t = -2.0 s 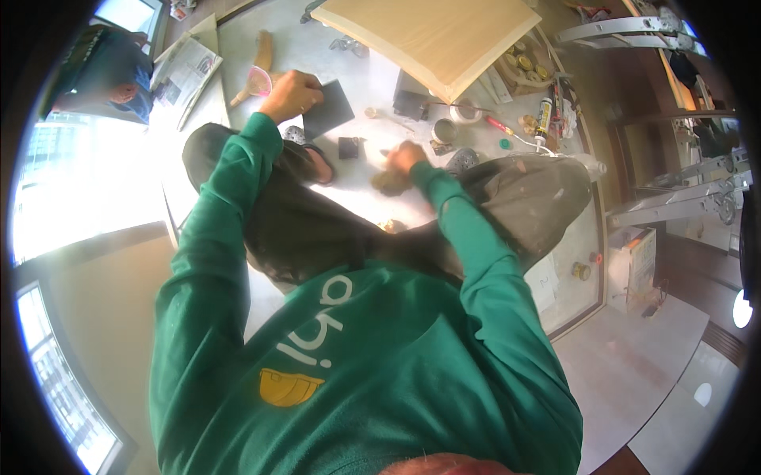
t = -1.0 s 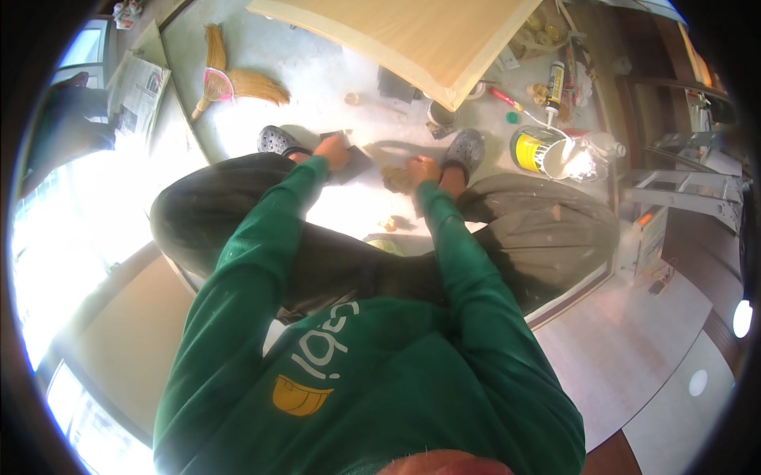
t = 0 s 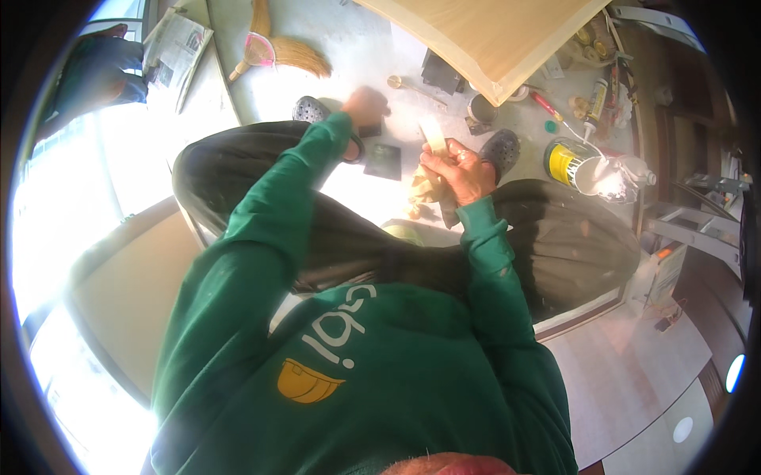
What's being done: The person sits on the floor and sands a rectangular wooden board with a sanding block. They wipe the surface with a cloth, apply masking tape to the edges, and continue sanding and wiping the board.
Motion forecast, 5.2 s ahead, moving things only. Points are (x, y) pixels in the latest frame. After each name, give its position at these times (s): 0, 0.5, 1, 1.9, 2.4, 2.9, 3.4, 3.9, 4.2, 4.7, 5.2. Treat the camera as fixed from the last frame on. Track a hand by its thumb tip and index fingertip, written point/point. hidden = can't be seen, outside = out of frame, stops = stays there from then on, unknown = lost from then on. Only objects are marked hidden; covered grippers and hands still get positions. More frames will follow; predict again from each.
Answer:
crumpled yellowish cloth: (426, 186) (414, 185) (404, 180) (401, 182) (395, 176) (432, 151) (384, 163) (381, 99) (377, 109) (419, 150) (420, 163)
masking tape roll: (433, 134) (448, 146) (455, 142) (428, 146) (455, 136) (459, 123) (465, 131) (475, 131) (482, 130) (495, 130) (477, 154)
left hand: (375, 112)/(384, 109) (415, 135)/(420, 119) (415, 135)/(411, 129) (398, 116)/(397, 99) (424, 94)/(426, 84) (450, 79)/(450, 71) (460, 75)/(456, 65) (488, 79)/(497, 76) (479, 78)/(486, 73) (436, 58)/(445, 53) (421, 94)/(430, 78)
right hand: (425, 156)/(425, 149) (427, 153)/(422, 127) (423, 147)/(423, 122) (422, 138)/(416, 141) (414, 141)/(412, 135) (460, 121)/(454, 114) (408, 125)/(409, 130) (417, 61)/(400, 63) (412, 68)/(395, 85) (456, 104)/(466, 102) (448, 101)/(442, 100)

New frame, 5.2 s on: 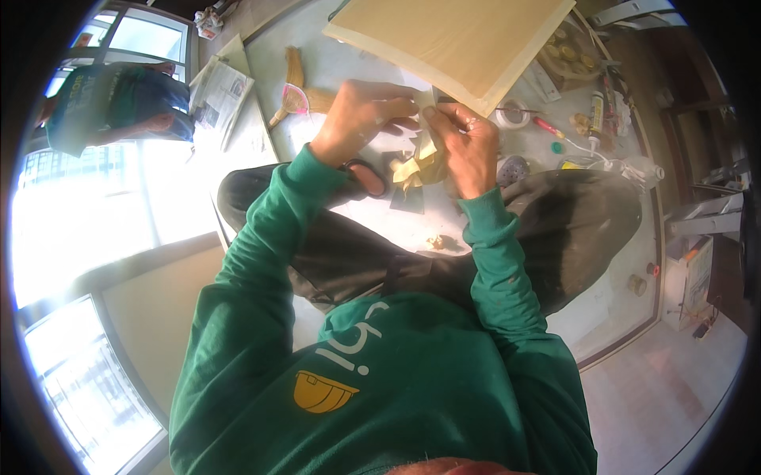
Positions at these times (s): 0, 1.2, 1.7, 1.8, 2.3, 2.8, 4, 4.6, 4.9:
crumpled yellowish cloth: (419, 167) (421, 186) (422, 194) (422, 193) (422, 189) (420, 190) (418, 199) stops
masking tape roll: (435, 123) hidden hidden hidden (436, 144) hidden hidden hidden hidden
left hand: (408, 108)/(417, 99) (387, 102)/(410, 110) (386, 101)/(421, 116) (398, 117)/(418, 113) (422, 139)/(424, 134) (426, 111)/(429, 107) (473, 94)/(476, 98) (476, 105)/(477, 106) (479, 104)/(476, 103)
right hand: (431, 112)/(430, 115) (436, 143)/(436, 136) (439, 132)/(429, 131) (433, 137)/(428, 139) (442, 139)/(431, 137) (444, 150)/(442, 142) (432, 158)/(422, 157) stops

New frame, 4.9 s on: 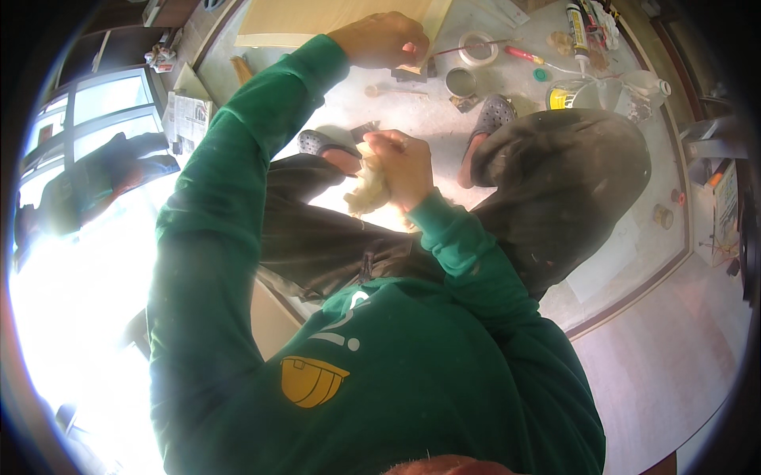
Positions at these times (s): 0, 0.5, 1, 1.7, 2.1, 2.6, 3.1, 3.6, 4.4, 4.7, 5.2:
crumpled yellowish cloth: (369, 184) (367, 185) (367, 186) (367, 186) (367, 186) (367, 186) (367, 186) (367, 186) (381, 186) (411, 176) (379, 184)
left hand: (414, 55)/(411, 56) (412, 59)/(411, 60) (417, 60)/(414, 56) (398, 49)/(405, 43) (409, 57)/(414, 50) (410, 52)/(411, 51) (411, 55)/(409, 39) (401, 54)/(389, 44) (370, 118)/(378, 107) (383, 164)/(398, 147) (349, 137)/(377, 129)
right hand: (370, 138)/(362, 138) (371, 140)/(363, 139) (370, 141)/(363, 140) (368, 140)/(361, 140) (367, 142)/(362, 141) (366, 142)/(361, 141) (367, 143)/(363, 143) (367, 143)/(363, 144) (379, 146)/(375, 143) (409, 122)/(401, 121) (362, 150)/(361, 138)

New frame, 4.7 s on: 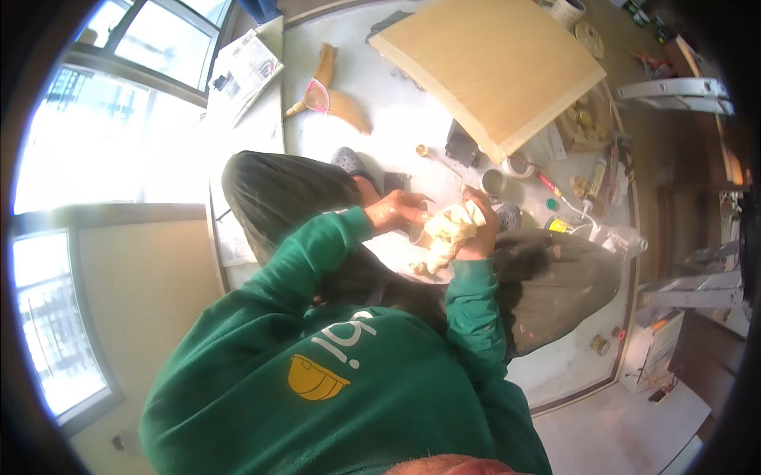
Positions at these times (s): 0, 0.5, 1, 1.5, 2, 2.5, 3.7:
crumpled yellowish cloth: (445, 234) (416, 227) (430, 225) (427, 229) (395, 231) (435, 230) (434, 208)
left hand: (424, 213)/(435, 206) (422, 178)/(437, 184) (392, 91)/(392, 49) (381, 96)/(391, 104) (413, 192)/(424, 175) (496, 197)/(499, 195) (360, 17)/(362, 20)
right hand: (467, 193)/(460, 189) (420, 194)/(422, 184) (439, 195)/(443, 191) (439, 197)/(444, 190) (417, 204)/(417, 199) (461, 193)/(457, 190) (445, 184)/(441, 189)

